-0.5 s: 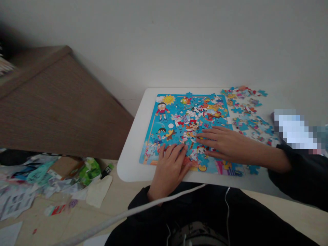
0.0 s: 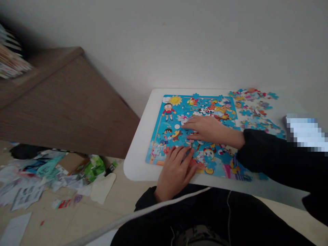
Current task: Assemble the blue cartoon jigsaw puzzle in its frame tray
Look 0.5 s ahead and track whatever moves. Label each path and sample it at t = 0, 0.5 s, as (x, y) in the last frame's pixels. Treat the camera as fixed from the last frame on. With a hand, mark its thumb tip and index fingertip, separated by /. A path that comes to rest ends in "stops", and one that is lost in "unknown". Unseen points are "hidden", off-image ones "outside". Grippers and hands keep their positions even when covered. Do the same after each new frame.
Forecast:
small cartoon jigsaw piece: (187, 123) (190, 129)
right hand: (188, 136)/(182, 128) (193, 133)/(188, 131)

